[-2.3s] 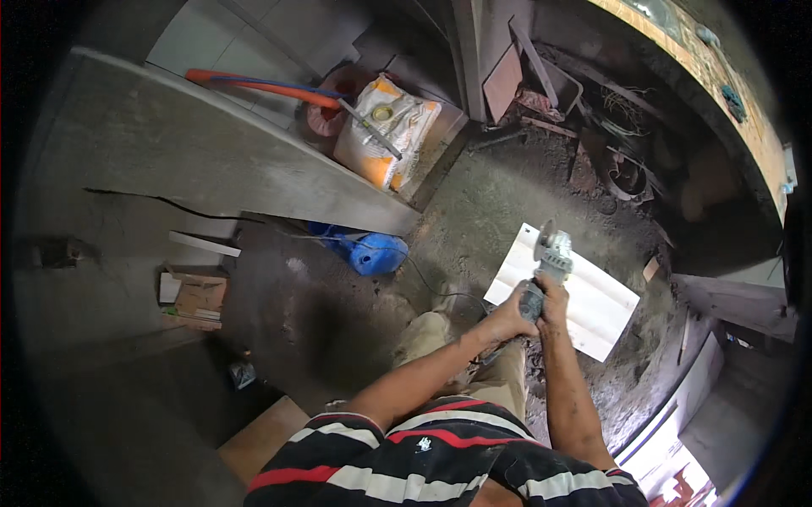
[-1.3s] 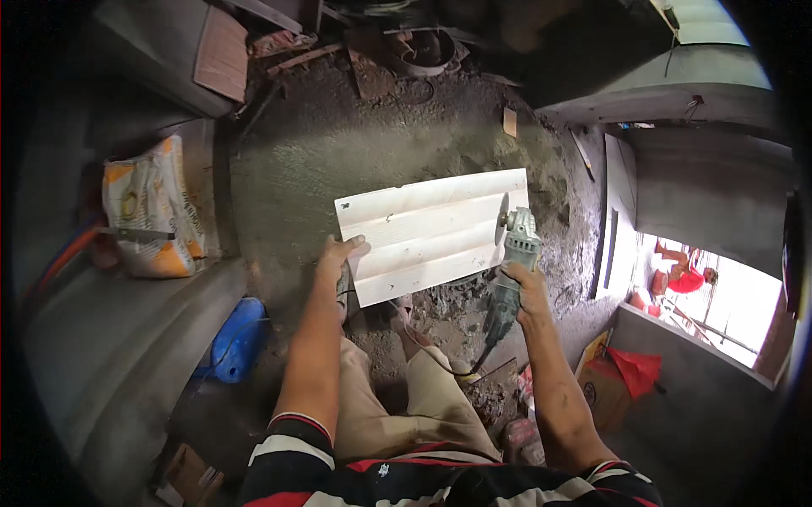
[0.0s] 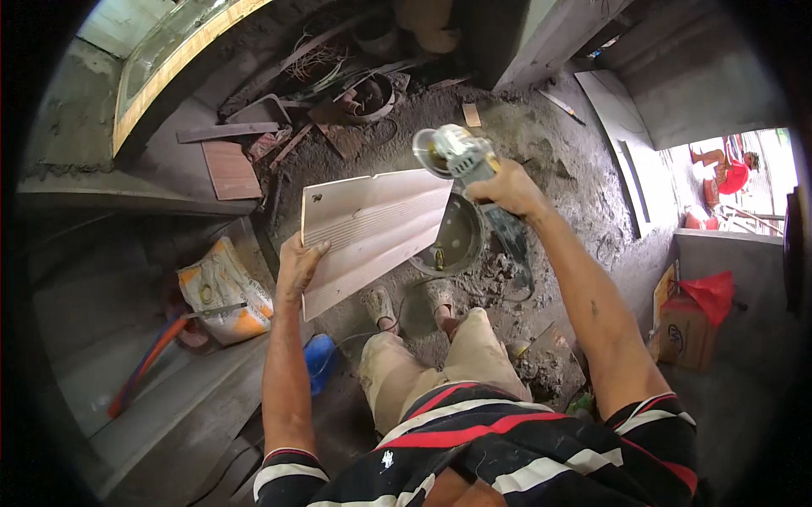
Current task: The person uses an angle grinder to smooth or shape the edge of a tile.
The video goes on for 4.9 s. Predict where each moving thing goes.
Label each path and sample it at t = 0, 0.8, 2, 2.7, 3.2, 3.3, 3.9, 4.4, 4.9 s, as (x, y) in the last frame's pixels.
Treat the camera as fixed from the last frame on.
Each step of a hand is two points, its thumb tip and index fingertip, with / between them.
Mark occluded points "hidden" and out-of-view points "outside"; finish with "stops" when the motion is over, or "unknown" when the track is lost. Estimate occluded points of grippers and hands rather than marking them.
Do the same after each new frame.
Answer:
corded angle grinder: (480, 177) (436, 166) (423, 170) (414, 168) (411, 168) stops
left hand: (329, 242)/(328, 230) (332, 258)/(327, 246) (337, 260)/(330, 249) (333, 259)/(327, 248) stops
right hand: (472, 188)/(482, 180) (438, 184)/(454, 168) (432, 194)/(440, 172) (426, 191)/(428, 169) stops

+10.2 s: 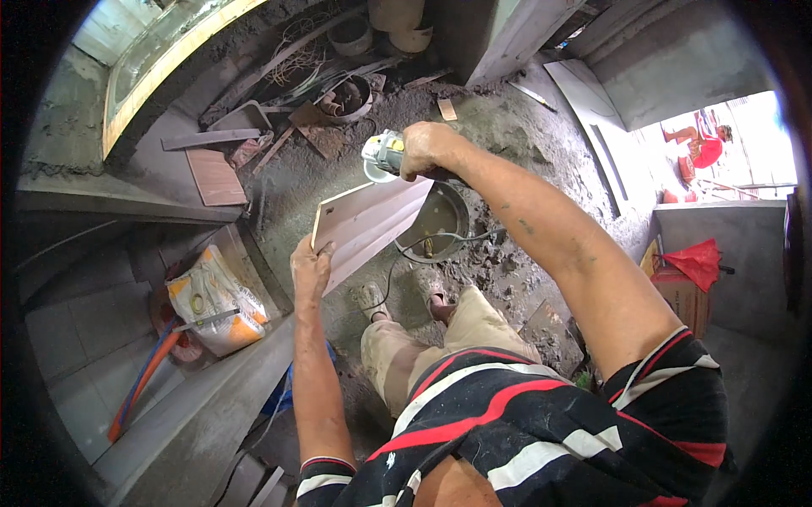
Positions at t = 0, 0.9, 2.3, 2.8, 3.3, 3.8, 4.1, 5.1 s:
right hand: (416, 179)/(419, 159) (415, 181)/(419, 161) (408, 169)/(406, 152) stops

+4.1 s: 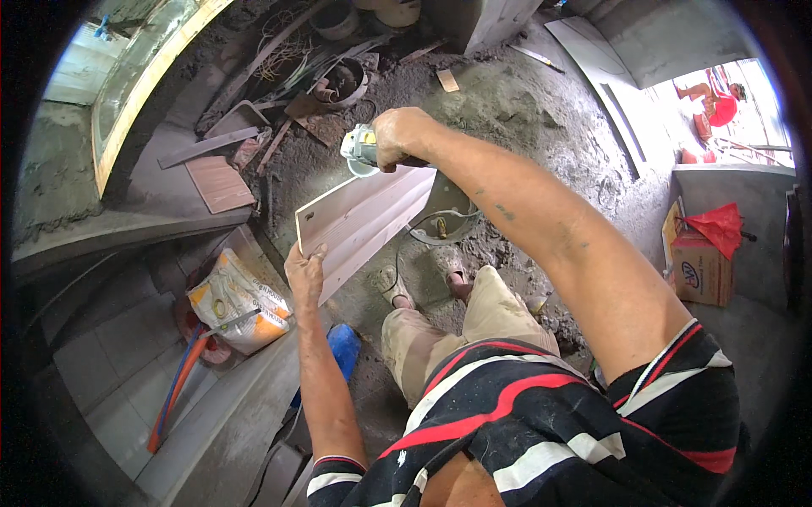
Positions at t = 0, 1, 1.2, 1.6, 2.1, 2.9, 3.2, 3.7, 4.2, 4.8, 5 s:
white rectangular ceramic tile: (362, 221) (361, 220) (361, 220) (360, 219) (349, 201) (360, 214) (366, 223) stops
corded angle grinder: (382, 147) (379, 144) (380, 148) (384, 141) (468, 148) (417, 135) (399, 144) (405, 154) (404, 156) (399, 155) (396, 154)
left hand: (323, 245)/(317, 235) (322, 244)/(315, 233) (321, 244)/(315, 233) (321, 244)/(314, 232) (279, 216)/(272, 208) (315, 247)/(306, 239) (330, 252)/(323, 248) stops
right hand: (396, 167)/(394, 148) (392, 168)/(391, 146) (392, 170)/(393, 148) (395, 165)/(398, 143) (460, 159)/(471, 148) (423, 152)/(436, 140) (409, 163)/(421, 148) (418, 176)/(422, 155) (419, 177)/(422, 156) (415, 175)/(414, 156) (415, 172)/(412, 153)

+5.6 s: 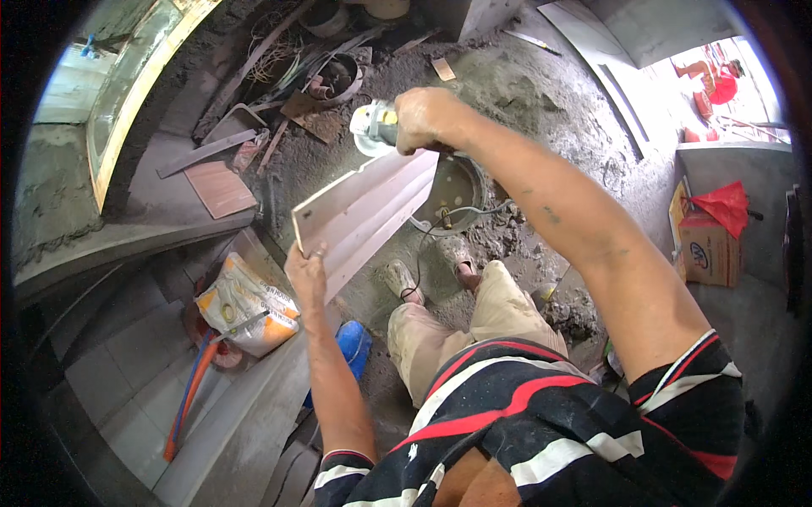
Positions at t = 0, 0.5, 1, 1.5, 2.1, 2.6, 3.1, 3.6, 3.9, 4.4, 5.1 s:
white rectangular ceramic tile: (364, 212) (354, 206) (357, 222) (361, 228) (362, 229) (362, 229) (362, 228) (360, 228) (360, 228) (345, 211) (360, 199)
corded angle grinder: (398, 128) (436, 131) (385, 148) (387, 153) (388, 154) (382, 154) (381, 152) (381, 152) (381, 154) (423, 134) (484, 159)
left hand: (321, 244)/(313, 236) (289, 230)/(281, 223) (322, 253)/(315, 244) (329, 254)/(321, 247) (332, 256)/(323, 248) (332, 256)/(324, 247) (331, 256)/(323, 248) (330, 255)/(321, 248) (330, 255)/(321, 247) (291, 233)/(282, 226) (300, 235)/(287, 226)
right hand: (415, 150)/(416, 130) (438, 152)/(454, 136) (391, 166)/(407, 149) (394, 176)/(402, 154) (397, 177)/(402, 155) (393, 176)/(396, 153) (392, 178)/(397, 156) (391, 177)/(397, 154) (392, 178)/(399, 156) (416, 154)/(434, 136) (474, 171)/(490, 164)

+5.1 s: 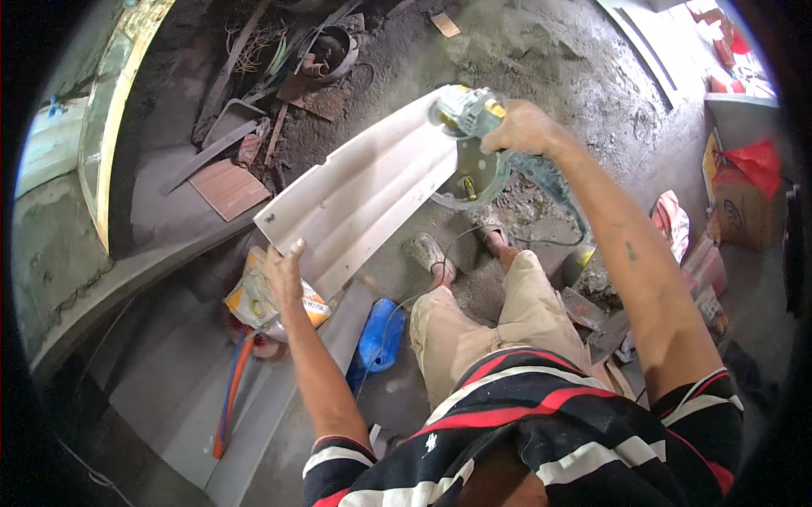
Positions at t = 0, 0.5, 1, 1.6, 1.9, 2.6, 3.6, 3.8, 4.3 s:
white rectangular ceramic tile: (362, 190) (366, 221) (369, 225) (370, 227) (369, 227) (368, 226) (369, 227) (368, 226) (357, 214)
corded angle grinder: (497, 131) (392, 133) (389, 141) (387, 144) (388, 144) (385, 145) (380, 143) (379, 139) (396, 118)
left hand: (301, 243)/(287, 234) (336, 262)/(325, 255) (339, 267)/(326, 256) (341, 265)/(330, 259) (341, 266)/(329, 257) (340, 267)/(328, 258) (339, 265)/(329, 259) (339, 266)/(329, 259) (310, 249)/(301, 244)
right hand: (486, 148)/(505, 134) (402, 158)/(417, 128) (405, 167)/(418, 141) (403, 170)/(416, 143) (403, 169)/(416, 143) (401, 173)/(407, 145) (400, 168)/(401, 142) (402, 163)/(399, 137) (404, 149)/(415, 116)

